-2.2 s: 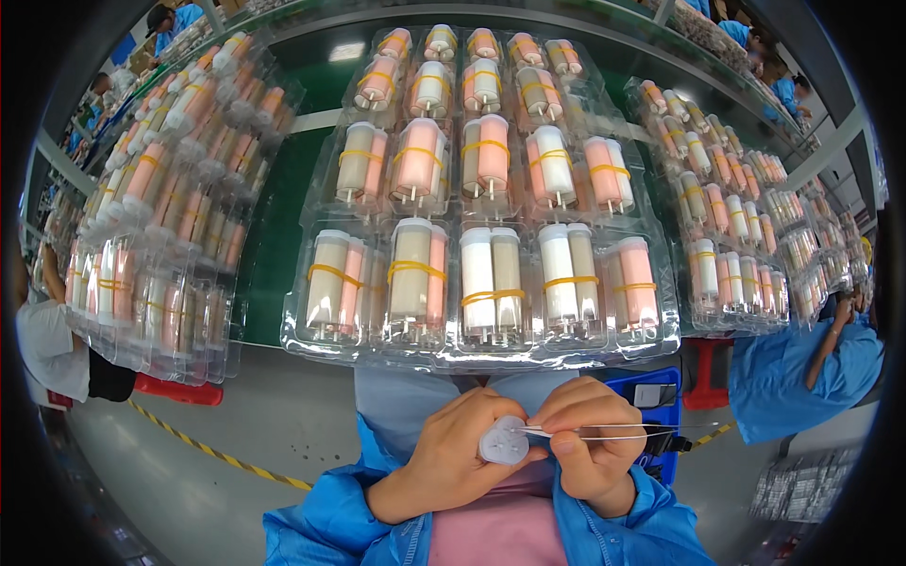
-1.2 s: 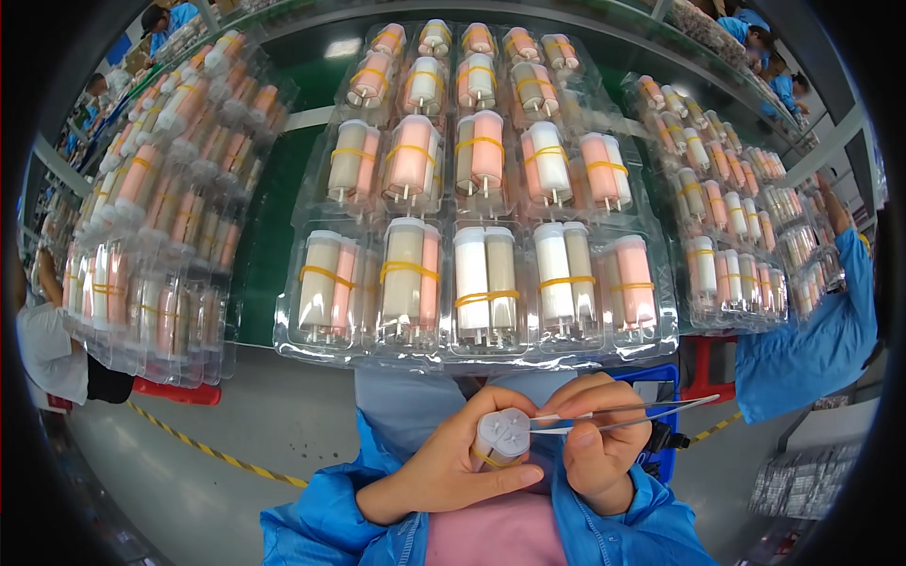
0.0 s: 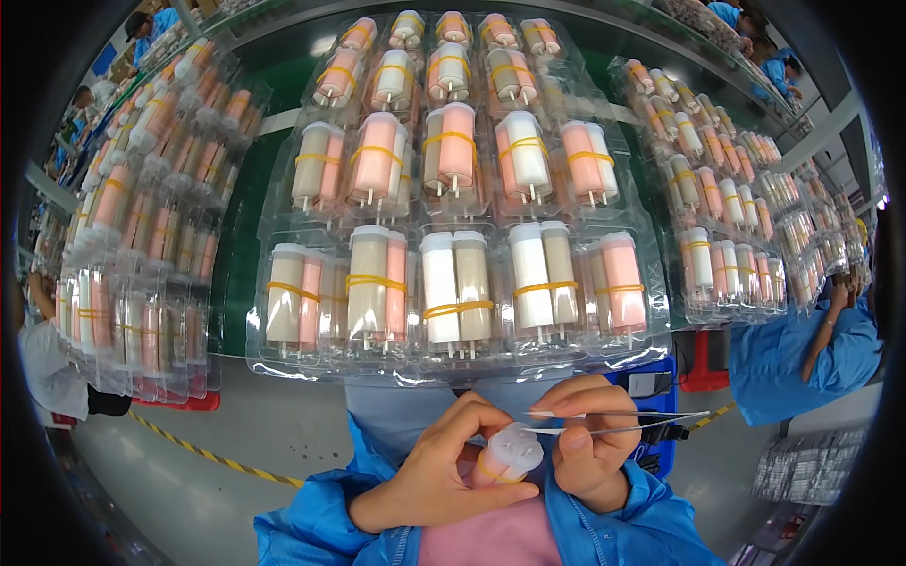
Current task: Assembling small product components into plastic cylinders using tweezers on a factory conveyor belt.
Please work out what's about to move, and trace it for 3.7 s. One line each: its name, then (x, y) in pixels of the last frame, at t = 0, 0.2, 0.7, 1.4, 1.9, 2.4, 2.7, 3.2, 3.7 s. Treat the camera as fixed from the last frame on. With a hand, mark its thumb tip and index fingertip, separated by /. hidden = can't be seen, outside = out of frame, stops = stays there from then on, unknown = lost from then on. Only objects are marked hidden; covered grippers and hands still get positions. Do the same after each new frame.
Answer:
metal tweezers: (612, 422) (610, 423) (604, 425) (685, 426) (678, 398) hidden hidden hidden (660, 395)
rubber-banded cylinder bundle with white cap: (507, 457) (505, 460) (508, 463) (359, 440) (561, 68) (560, 81) stops
rubber-banded cylinder bundle with white cap: (358, 35) (358, 35) (358, 35) (358, 35) (358, 35) (374, 7) outside outside (516, 452)
left hand: (529, 490)/(517, 428) (532, 492)/(509, 434) (533, 490)/(503, 432) (470, 499)/(358, 272) (569, 120)/(530, 41) (397, 38)/(371, 29) (383, 51)/(366, 34) outside (552, 475)/(539, 431)
right hand: (559, 433)/(560, 403) (552, 436)/(553, 406) (545, 439)/(546, 409) (661, 435)/(661, 396) (678, 406)/(677, 386) (677, 383)/(677, 370) (677, 372)/(675, 359) (658, 362)/(658, 345) (644, 401)/(635, 364)

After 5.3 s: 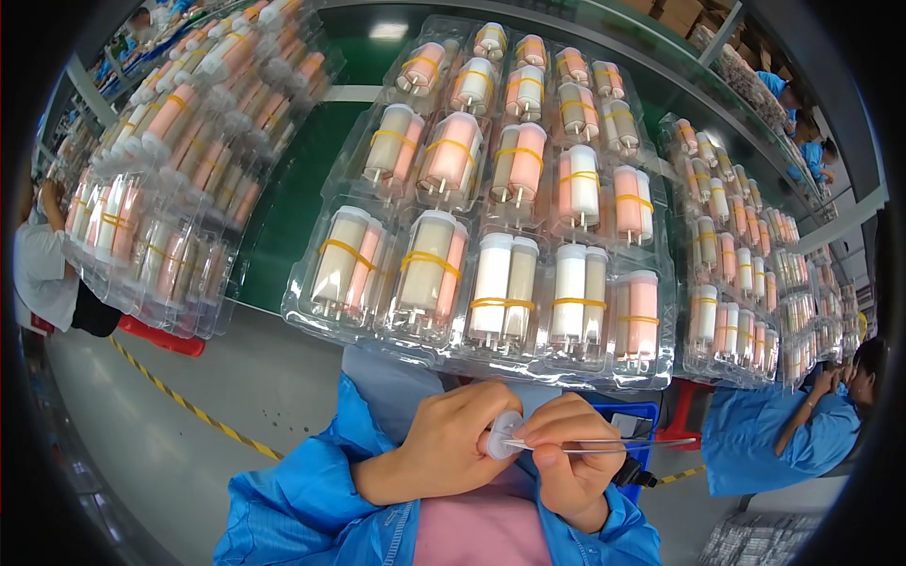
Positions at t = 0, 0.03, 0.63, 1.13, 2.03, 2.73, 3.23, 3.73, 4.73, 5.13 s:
metal tweezers: (600, 444) (600, 444) (596, 469) (602, 435) (593, 446) (596, 448) (603, 455) (569, 495) (613, 440) (604, 454)
left hand: (520, 439)/(513, 418) (519, 439)/(512, 418) (521, 439)/(513, 420) (515, 435)/(512, 416) (518, 459)/(518, 432) (518, 462)/(513, 435) (517, 460)/(513, 434) (508, 440)/(506, 423) (519, 461)/(525, 403) (520, 458)/(516, 417)
right hand: (523, 449)/(533, 434) (523, 448)/(533, 434) (509, 459)/(524, 446) (520, 448)/(529, 432) (526, 447)/(537, 431) (521, 448)/(532, 434) (516, 447)/(524, 438) (505, 449)/(516, 437) (544, 445)/(551, 421) (532, 461)/(538, 437)

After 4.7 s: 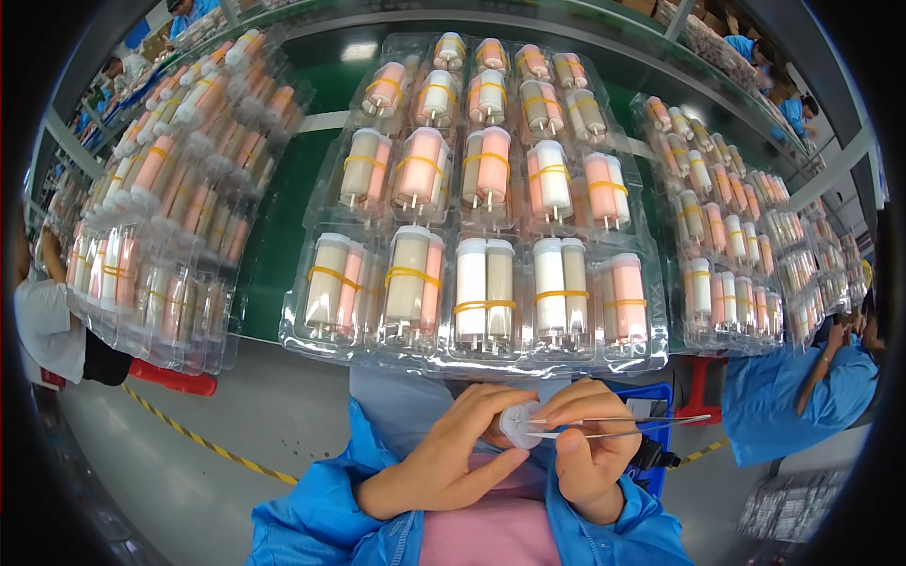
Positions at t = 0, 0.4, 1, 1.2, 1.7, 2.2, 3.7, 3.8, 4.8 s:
metal tweezers: (616, 426) (608, 441) (578, 446) (577, 445) (588, 438) (590, 433) (596, 442) (596, 442) (602, 437)
rubber-banded cylinder bundle with white cap: (518, 426) (503, 430) (496, 438) (497, 438) (497, 437) (497, 437) (500, 450) stops
left hand: (528, 458)/(526, 400) (530, 455)/(520, 415) (520, 439)/(509, 419) (519, 436)/(508, 418) (519, 435)/(508, 417) (518, 436)/(507, 418) (524, 455)/(516, 430) stops
right hand: (547, 439)/(551, 415) (537, 456)/(541, 432) (515, 458)/(522, 438) (514, 455)/(521, 436) (512, 449)/(520, 435) (515, 447)/(521, 434) (519, 452)/(525, 434) (519, 452)/(525, 434) (521, 442)/(526, 434)

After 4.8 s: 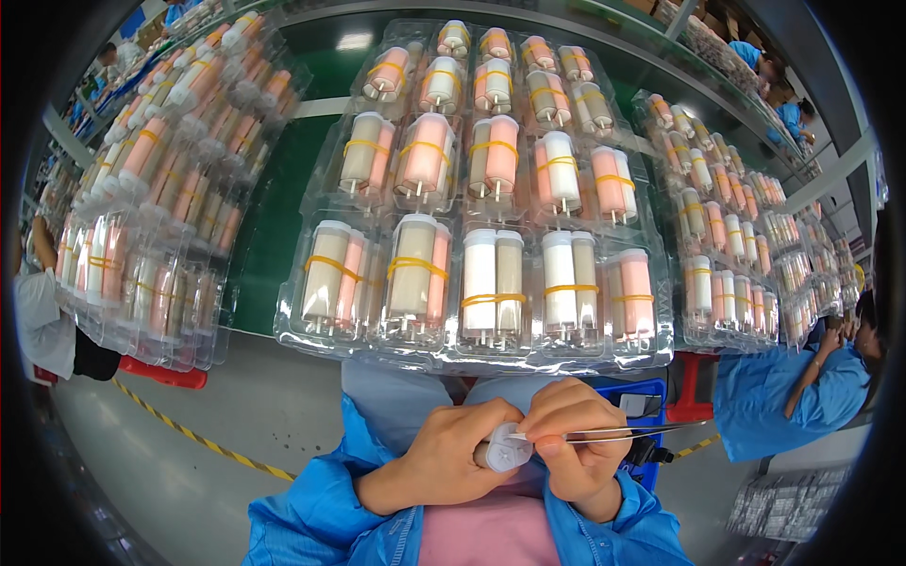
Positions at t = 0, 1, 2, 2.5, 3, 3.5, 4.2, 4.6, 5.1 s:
metal tweezers: (609, 433) (609, 430) (593, 450) (617, 429) (610, 428) (598, 439) (595, 439) (599, 433) (598, 448)
left hand: (527, 455)/(519, 426) (521, 462)/(517, 432) (516, 451)/(511, 423) (527, 468)/(514, 439) (529, 469)/(524, 411) (528, 457)/(515, 420) (526, 457)/(516, 421) (526, 454)/(514, 420) (510, 446)/(510, 411)
right hand: (528, 439)/(533, 430) (530, 442)/(538, 428) (511, 444)/(518, 433) (549, 440)/(554, 415) (550, 440)/(549, 408) (528, 453)/(528, 431) (519, 453)/(523, 438) (518, 451)/(525, 438) (506, 451)/(514, 440)

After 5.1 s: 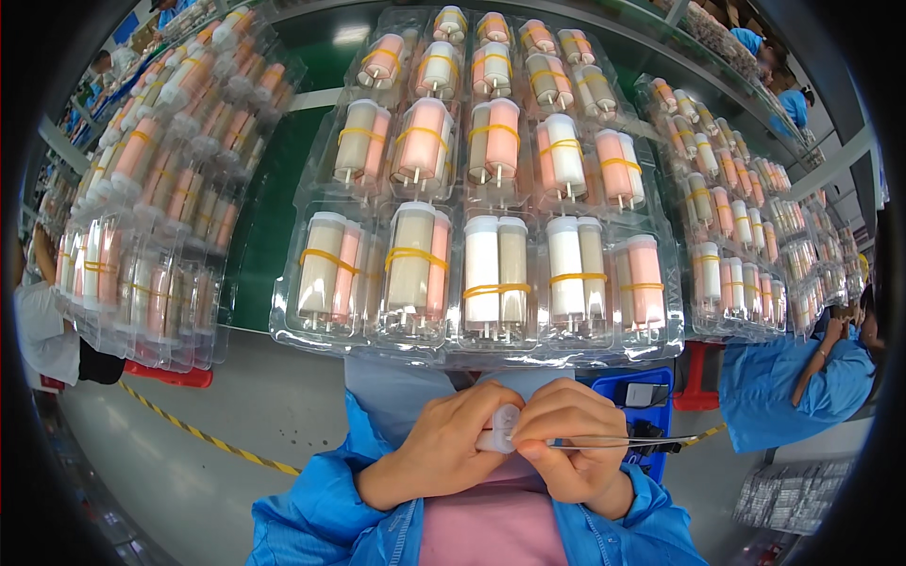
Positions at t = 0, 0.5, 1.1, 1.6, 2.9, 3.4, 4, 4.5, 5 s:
metal tweezers: (606, 443) (623, 418) (617, 423) (612, 425) (611, 417) (614, 444) (616, 427) (613, 430) (610, 454)
left hand: (516, 440)/(516, 405) (535, 447)/(523, 413) (535, 453)/(525, 417) (526, 448)/(522, 414) (527, 446)/(521, 414) (519, 447)/(520, 411) (529, 446)/(524, 418) (531, 452)/(526, 418) (520, 442)/(523, 412)
right hand: (512, 447)/(520, 436) (543, 440)/(547, 421) (537, 438)/(540, 422) (530, 434)/(535, 419) (532, 430)/(539, 418) (520, 439)/(528, 428) (542, 446)/(544, 426) (533, 441)/(539, 426) (522, 448)/(527, 428)

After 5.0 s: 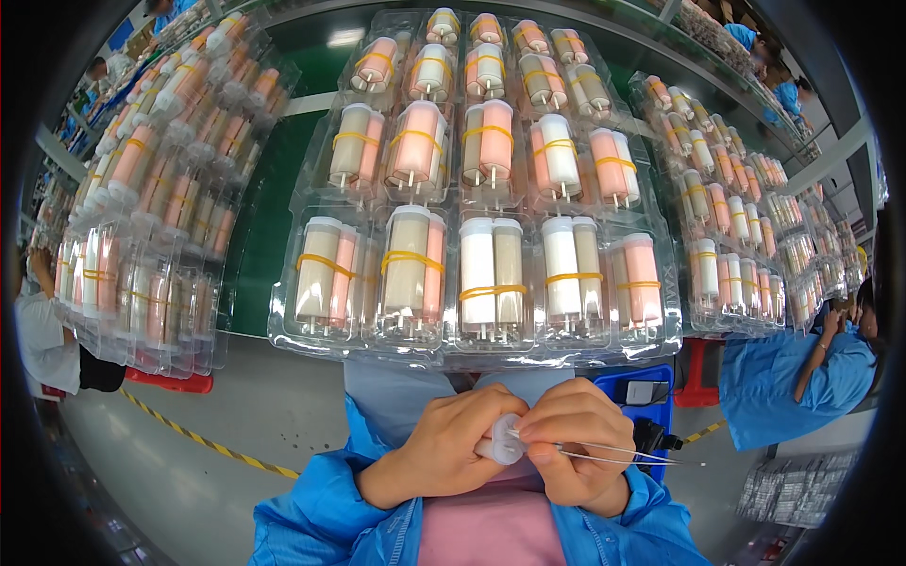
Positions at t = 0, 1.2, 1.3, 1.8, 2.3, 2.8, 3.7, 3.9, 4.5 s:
metal tweezers: (610, 453) (607, 455) (607, 454) (607, 454) (607, 448) (610, 451) (602, 458) (605, 455) (596, 484)
right hand: (521, 448)/(526, 429) (509, 447)/(521, 431) (509, 445)/(521, 429) (516, 445)/(526, 430) (512, 441)/(521, 428) (515, 446)/(524, 432) (509, 445)/(519, 430) (511, 447)/(520, 433) (504, 474)/(519, 455)

